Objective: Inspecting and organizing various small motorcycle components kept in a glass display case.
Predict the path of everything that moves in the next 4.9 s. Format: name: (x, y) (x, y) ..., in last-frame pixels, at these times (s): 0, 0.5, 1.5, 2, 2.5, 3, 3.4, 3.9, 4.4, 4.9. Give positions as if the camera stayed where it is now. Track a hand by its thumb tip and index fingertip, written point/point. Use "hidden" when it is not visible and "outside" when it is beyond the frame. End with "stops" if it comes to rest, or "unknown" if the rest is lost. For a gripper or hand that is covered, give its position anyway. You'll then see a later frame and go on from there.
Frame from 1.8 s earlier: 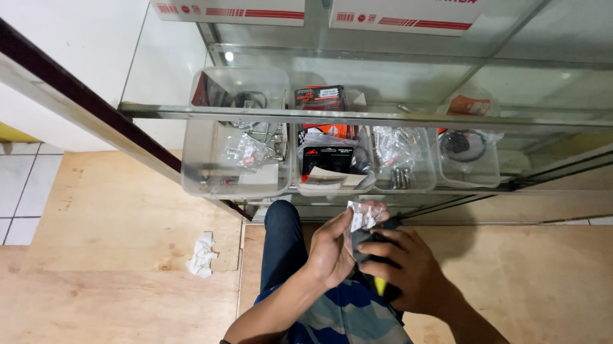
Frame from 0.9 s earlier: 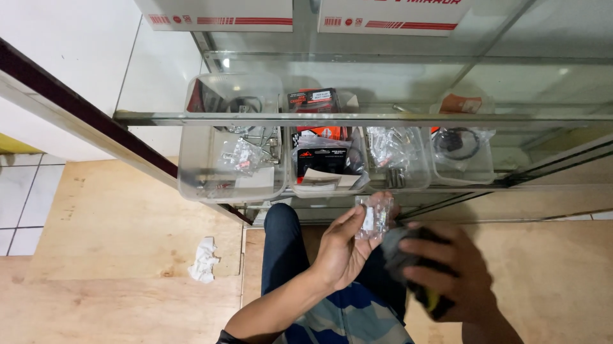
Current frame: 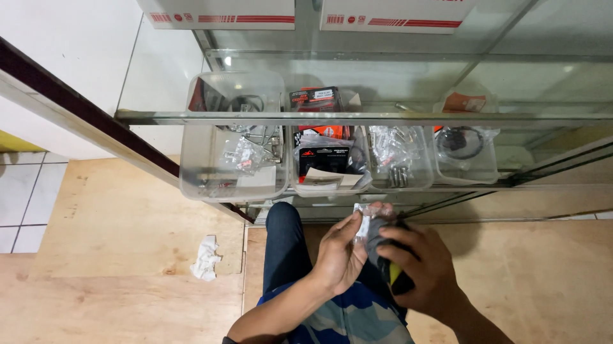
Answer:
grey, black and yellow cloth: (388, 253) (388, 238) (382, 265) (373, 248) (374, 239) (406, 234) (376, 255) (369, 242) (364, 223) (395, 235)
clear packet of metal parts with barcode label: (368, 220) (369, 221) (367, 216) (362, 209) (361, 207) (367, 220) (363, 218) (351, 211) (348, 214) (358, 215)
left hand: (355, 212)/(379, 205) (353, 214)/(379, 204) (338, 208)/(375, 203) (334, 212)/(370, 200) (335, 213)/(378, 200) (328, 215)/(371, 195) (326, 209)/(371, 198) (316, 202)/(360, 189) (318, 205)/(365, 193) (320, 204)/(367, 190)
right hand: (388, 276)/(386, 246) (386, 262)/(390, 230) (379, 289)/(371, 258) (374, 257)/(367, 234) (376, 249)/(370, 225) (392, 252)/(401, 219) (378, 265)/(372, 240) (371, 254)/(364, 233) (358, 236)/(362, 213) (380, 255)/(384, 228)

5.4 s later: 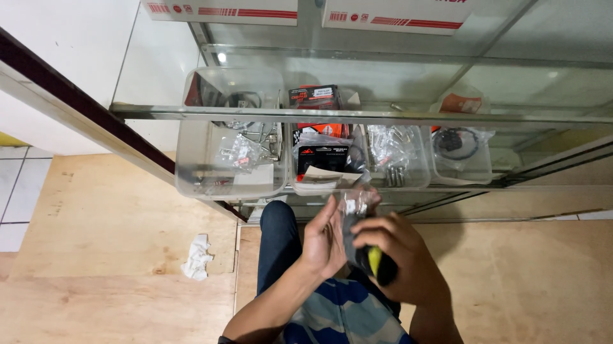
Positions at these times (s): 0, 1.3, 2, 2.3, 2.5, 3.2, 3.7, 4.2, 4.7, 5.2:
grey, black and yellow cloth: (370, 251) (394, 264) (407, 243) (376, 242) (394, 225) (410, 216) (405, 210) (393, 212) (393, 220) (384, 244)
clear packet of metal parts with barcode label: (355, 204) (369, 208) (363, 208) (369, 193) (367, 206) (373, 218) (374, 229) (369, 225) (359, 218) (355, 214)
left hand: (328, 194)/(366, 189) (361, 213)/(364, 207) (353, 202)/(375, 196) (351, 198)/(376, 183) (351, 202)/(376, 185) (355, 215)/(378, 199) (354, 224)/(377, 213) (350, 217)/(374, 209) (338, 212)/(367, 194) (333, 214)/(360, 194)
right hand: (372, 262)/(362, 235) (388, 292)/(385, 250) (394, 264)/(398, 224) (374, 272)/(380, 237) (387, 235)/(388, 216) (407, 229)/(403, 211) (403, 224)/(389, 207) (393, 232)/(383, 218) (392, 244)/(384, 230) (379, 273)/(373, 234)

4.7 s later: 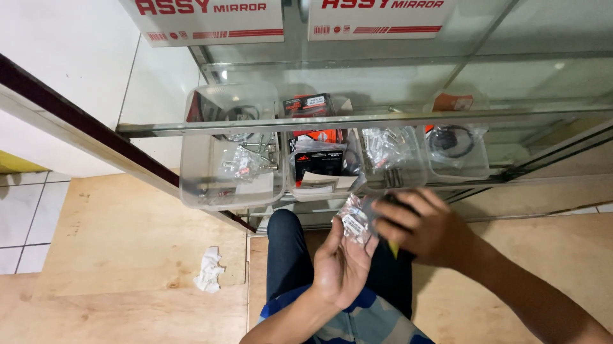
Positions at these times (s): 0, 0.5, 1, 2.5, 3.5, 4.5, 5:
grey, black and yellow cloth: (388, 220) (380, 243) (365, 239) (372, 247) (363, 268) stops
clear packet of metal parts with barcode label: (355, 220) (351, 216) (349, 210) (362, 213) hidden (376, 141) (376, 141)
left hand: (334, 214)/(362, 196) (329, 217)/(356, 196) (332, 221)/(360, 206) (343, 212)/(369, 204) (357, 127)/(357, 123) (276, 158)/(285, 150) (249, 176)/(239, 153)
right hand: (389, 243)/(379, 229) (378, 272)/(368, 234) (367, 252)/(357, 240) (379, 277)/(371, 243) (361, 276)/(360, 255) (360, 276)/(359, 258) (364, 273)/(364, 257)

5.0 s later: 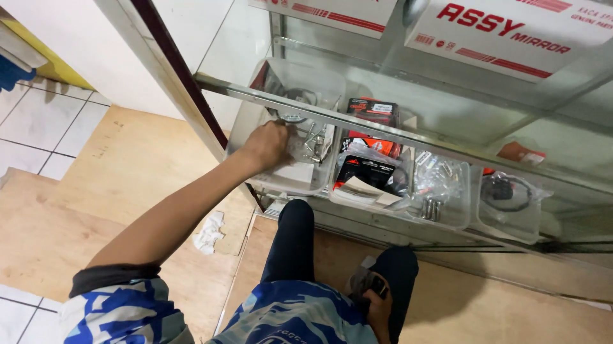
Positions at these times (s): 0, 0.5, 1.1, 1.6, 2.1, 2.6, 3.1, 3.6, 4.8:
grey, black and yellow cloth: (369, 285) (370, 280) (383, 278) (379, 286) (389, 289) (408, 273) (398, 285) (386, 283) (398, 284)
small clear parts packet with white label: hidden (260, 170) (368, 243) (367, 248) (367, 253) (384, 253) (367, 253) (371, 244) (380, 240)
left hand: (292, 163)/(289, 137) (282, 186)/(276, 174) (357, 241)/(381, 225) (364, 248)/(391, 235) (359, 237)/(389, 228) (371, 250)/(387, 230) (376, 263)/(377, 251) (363, 246)/(372, 223) (371, 244)/(385, 227)
right hand: (367, 290)/(371, 274) (371, 289)/(374, 276) (380, 308)/(385, 282) (372, 315)/(378, 289) (389, 300)/(399, 285) (401, 275)/(405, 262) (390, 295)/(392, 286) (380, 291)/(388, 283) (390, 296)/(404, 280)

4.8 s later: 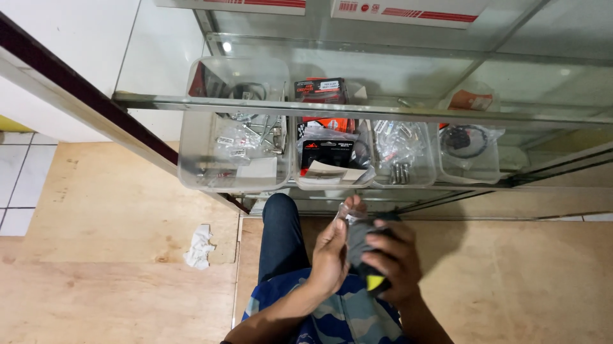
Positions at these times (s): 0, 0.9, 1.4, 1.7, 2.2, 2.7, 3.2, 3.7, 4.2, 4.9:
grey, black and yellow cloth: (369, 252) (373, 239) (358, 247) (383, 236) (379, 245) (386, 246) (401, 215) (391, 227) (367, 256) (356, 259)
small clear parts packet with white label: (349, 215) (349, 224) (352, 208) (357, 221) (349, 227) (352, 218) (353, 221) (357, 232) (352, 223) (357, 228)
left hand: (341, 221)/(352, 201) (337, 223)/(357, 204) (342, 220)/(362, 199) (338, 219)/(363, 202) (361, 243)/(366, 232) (342, 221)/(359, 223) (335, 220)/(354, 210) (344, 229)/(362, 226) (342, 225)/(356, 233) (340, 215)/(365, 225)
right hand: (364, 266)/(372, 247) (358, 242)/(363, 236) (348, 261)/(347, 244) (366, 238)/(374, 227) (374, 265)/(369, 245) (374, 254)/(385, 231) (387, 222)/(396, 205) (380, 232)/(384, 218) (356, 271)/(357, 256) (350, 271)/(348, 252)

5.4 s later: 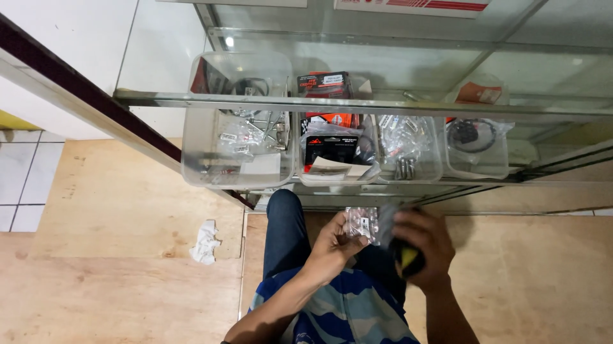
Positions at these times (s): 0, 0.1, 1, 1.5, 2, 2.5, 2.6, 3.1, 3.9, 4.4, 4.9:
grey, black and yellow cloth: (401, 241) (382, 256) (379, 244) (366, 236) (418, 215) (357, 263) (368, 261) (373, 249) (388, 241) (366, 254) (393, 240)
small clear parts packet with white label: (361, 225) (362, 220) (353, 230) (348, 216) (365, 231) (355, 220) (355, 217) (351, 215) (362, 235) (352, 219) (353, 217)
left hand: (366, 240)/(367, 215) (364, 243)/(369, 219) (361, 254)/(372, 229) (337, 230)/(354, 223) (353, 227)/(372, 217) (338, 217)/(356, 204) (338, 215)/(358, 203) (350, 226)/(360, 208) (359, 244)/(367, 221) (351, 227)/(359, 217) (338, 216)/(356, 205)
right hand: (390, 237)/(403, 217) (374, 267)/(383, 249) (369, 257)/(371, 245) (362, 253)/(375, 219) (407, 220)/(427, 194) (357, 270)/(355, 246) (363, 272)/(362, 243) (362, 260)/(364, 239) (372, 251)/(378, 234) (359, 270)/(359, 249) (384, 236)/(392, 221)

